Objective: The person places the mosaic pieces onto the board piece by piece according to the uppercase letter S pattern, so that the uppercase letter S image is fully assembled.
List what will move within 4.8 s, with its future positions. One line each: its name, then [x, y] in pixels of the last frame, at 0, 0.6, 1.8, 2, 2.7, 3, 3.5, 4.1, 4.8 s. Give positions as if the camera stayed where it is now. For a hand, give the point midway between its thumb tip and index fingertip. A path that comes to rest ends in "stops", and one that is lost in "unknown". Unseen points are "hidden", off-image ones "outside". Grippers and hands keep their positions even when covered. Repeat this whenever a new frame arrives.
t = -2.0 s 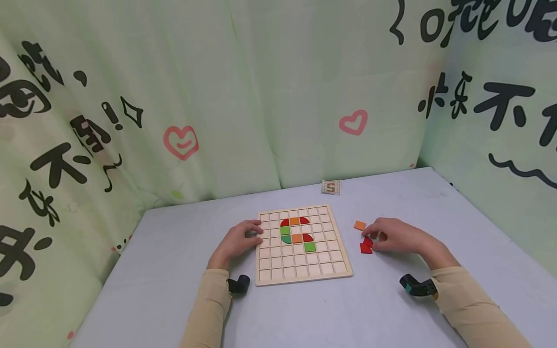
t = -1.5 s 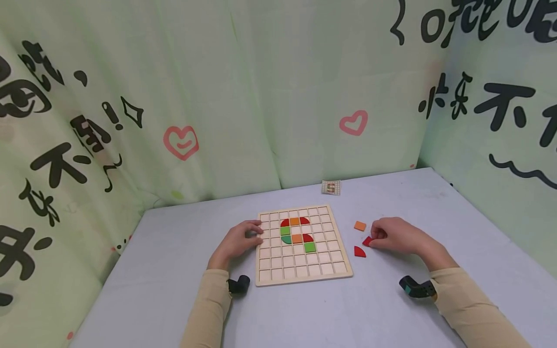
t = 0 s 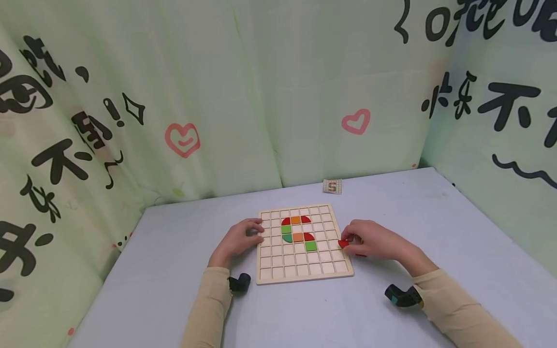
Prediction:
red quarter-circle mosaic piece: [344, 244] [318, 254] [315, 251] [315, 254] stops
right hand: [349, 245] [326, 255] [322, 255] stops

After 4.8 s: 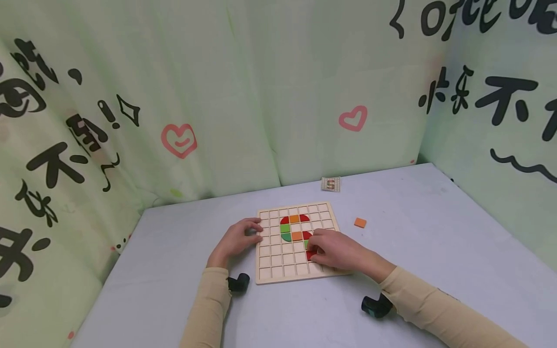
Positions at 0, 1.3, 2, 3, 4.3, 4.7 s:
orange square mosaic piece: [360, 222] [360, 222] [359, 225] [352, 225] [301, 255] [300, 257]
right hand: [317, 254] [362, 216] [363, 225] [356, 225] [307, 254] [306, 254]

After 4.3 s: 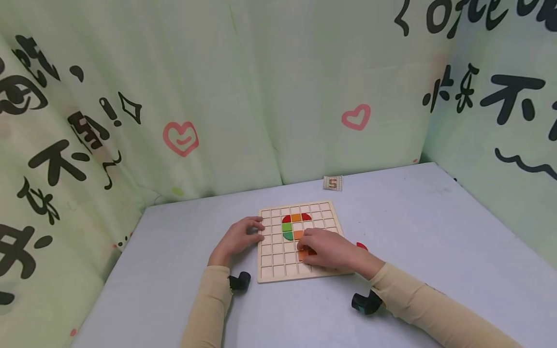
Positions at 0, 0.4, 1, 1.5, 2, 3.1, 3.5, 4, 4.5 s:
right hand: [309, 253] [308, 254] [308, 253] [329, 241] [354, 229] [366, 248] [362, 244] [360, 241] [358, 236]

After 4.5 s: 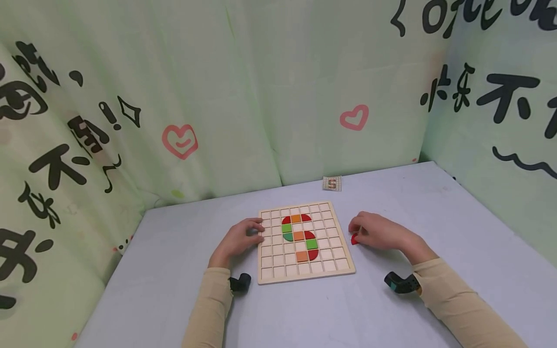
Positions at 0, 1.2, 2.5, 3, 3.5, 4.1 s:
red quarter-circle mosaic piece: [354, 240] [352, 235] [346, 230] [345, 231] [335, 235] [303, 252]
right hand: [358, 236] [356, 237] [349, 229] [348, 231] [337, 236] [310, 251]

